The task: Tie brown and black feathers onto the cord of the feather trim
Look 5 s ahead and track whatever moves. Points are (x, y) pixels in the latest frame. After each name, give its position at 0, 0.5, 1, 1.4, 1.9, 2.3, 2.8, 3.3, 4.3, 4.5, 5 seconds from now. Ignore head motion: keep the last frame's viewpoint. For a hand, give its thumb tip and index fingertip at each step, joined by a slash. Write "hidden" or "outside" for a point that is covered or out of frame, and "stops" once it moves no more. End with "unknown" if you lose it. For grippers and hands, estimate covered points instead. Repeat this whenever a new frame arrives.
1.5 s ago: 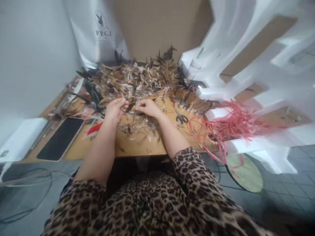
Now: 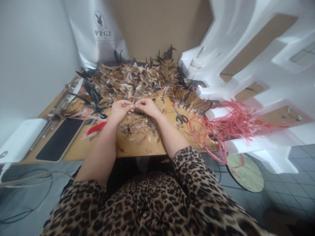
bunch of brown feathers: (131, 100) (129, 96) (132, 99) (132, 99) (130, 97) (116, 93) (117, 93) (120, 94) (129, 97) stops
left hand: (135, 106)/(132, 105) (132, 106)/(132, 104) (134, 107)/(134, 105) (136, 108)/(136, 108) (132, 105)/(132, 105) (122, 97)/(121, 98) (122, 97)/(122, 98) (125, 100)/(125, 100) (132, 106)/(132, 104) (133, 106)/(134, 106) (135, 107)/(135, 107)
right hand: (135, 106)/(135, 106) (134, 104)/(134, 102) (134, 103)/(137, 105) (133, 104)/(135, 105) (132, 107)/(133, 106) (132, 109)/(132, 110) (128, 121)/(130, 121) (134, 102)/(136, 105) stops

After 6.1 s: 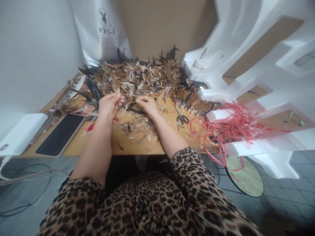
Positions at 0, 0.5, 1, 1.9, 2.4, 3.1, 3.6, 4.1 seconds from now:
bunch of brown feathers: (116, 87) (110, 87) (113, 90) (121, 94) (121, 93) (110, 90) stops
left hand: (121, 94)/(121, 95) (115, 94)/(115, 95) (118, 97)/(117, 98) (124, 103)/(124, 102) (124, 101)/(125, 101) (115, 97)/(114, 97) stops
right hand: (136, 100)/(136, 100) (129, 104)/(130, 106) (125, 106)/(128, 107) (127, 96)/(129, 100) (125, 96)/(129, 99) (127, 99)/(127, 99) (125, 107)/(126, 107) (131, 102)/(133, 103)

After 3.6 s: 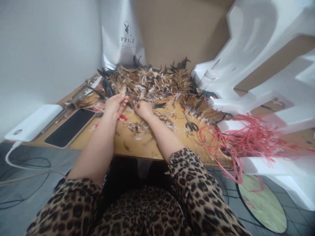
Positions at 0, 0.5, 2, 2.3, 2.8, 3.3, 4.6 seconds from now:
bunch of brown feathers: (123, 88) (125, 87) (129, 91) (134, 93) (133, 94) (134, 95) (127, 92)
left hand: (126, 95)/(125, 96) (127, 95)/(127, 94) (131, 99)/(131, 98) (136, 102)/(136, 101) (135, 102)/(135, 100) (136, 103)/(137, 102) (131, 98)/(130, 98)
right hand: (135, 108)/(135, 109) (143, 103)/(144, 104) (137, 98)/(138, 99) (140, 97)/(142, 99) (137, 98)/(138, 98) (137, 99)/(139, 102) (142, 98)/(141, 100)

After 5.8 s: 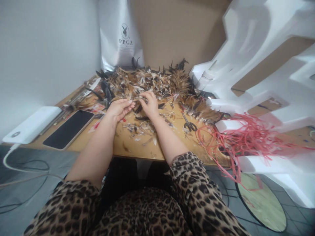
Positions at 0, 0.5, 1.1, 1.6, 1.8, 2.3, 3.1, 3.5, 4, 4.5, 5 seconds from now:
left hand: (133, 102)/(132, 102) (137, 102)/(136, 102) (136, 104)/(136, 104) (136, 107)/(136, 106) (137, 107)/(136, 106) (137, 107)/(137, 106) (137, 107)/(136, 107) (136, 104)/(135, 106) (134, 103)/(133, 104) (135, 102)/(134, 102) (137, 102)/(135, 104)
right hand: (140, 99)/(139, 97) (136, 97)/(138, 101) (135, 100)/(138, 104) (135, 101)/(137, 105) (134, 101)/(137, 105) (134, 100)/(137, 105) (135, 101)/(137, 106) (164, 104)/(162, 105) (167, 111)/(166, 112) (147, 105)/(148, 106) (148, 112)/(148, 113)

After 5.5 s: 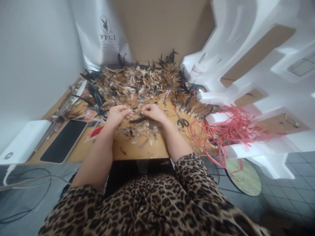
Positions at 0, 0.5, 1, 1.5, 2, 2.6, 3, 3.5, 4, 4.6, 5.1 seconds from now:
bunch of brown feathers: (128, 103) (126, 100) (131, 102) (132, 103) (133, 102) (133, 104) (118, 97) (113, 96) (114, 95) (117, 98) (132, 111)
black feather: (152, 105) (152, 105) (152, 105) (152, 105) (152, 105) (152, 105) (152, 105) (146, 110) (139, 115) (140, 93) (107, 78)
black feather: (138, 120) (138, 120) (138, 120) (138, 120) (138, 120) (138, 120) (138, 120) (138, 120) (138, 120) (140, 98) (108, 89)
left hand: (133, 110)/(131, 111) (130, 107)/(129, 108) (134, 109)/(133, 110) (136, 111)/(135, 112) (136, 111)/(136, 112) (137, 112)/(136, 113) (123, 103)/(122, 104) (118, 101)/(117, 102) (118, 101)/(117, 102) (122, 104)/(121, 105) (137, 118)/(137, 120)
right hand: (141, 113)/(142, 113) (137, 107)/(139, 107) (134, 108)/(137, 109) (136, 107)/(138, 109) (136, 105)/(138, 108) (134, 108)/(136, 109) (153, 98)/(153, 99) unknown

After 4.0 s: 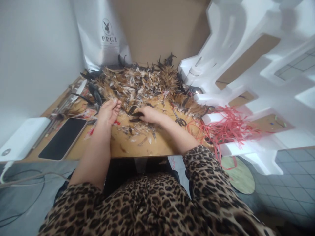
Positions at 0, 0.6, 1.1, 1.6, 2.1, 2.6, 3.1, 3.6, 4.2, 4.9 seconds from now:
bunch of brown feathers: (115, 94) (117, 97) (132, 110) (128, 107) (125, 103) (121, 100) (124, 100) (127, 101) (125, 101) (120, 98)
black feather: (138, 114) (140, 93) (108, 77) (85, 92) (83, 95) hidden hidden hidden hidden hidden
black feather: (135, 120) (141, 97) (109, 87) (84, 95) (82, 97) hidden hidden hidden hidden hidden
dark brown feather: hidden hidden hidden hidden (94, 100) (136, 98) (132, 108) (132, 107) (132, 106) (130, 109)
left hand: (118, 100)/(117, 101) (122, 103)/(121, 104) (137, 117)/(136, 119) unknown
right hand: (142, 117)/(138, 117) (140, 99)/(143, 100) (103, 82)/(112, 83) (92, 92)/(85, 91) (102, 94)/(101, 96) (136, 97)/(139, 98) (134, 102)/(135, 102) (132, 104)/(133, 104) stops

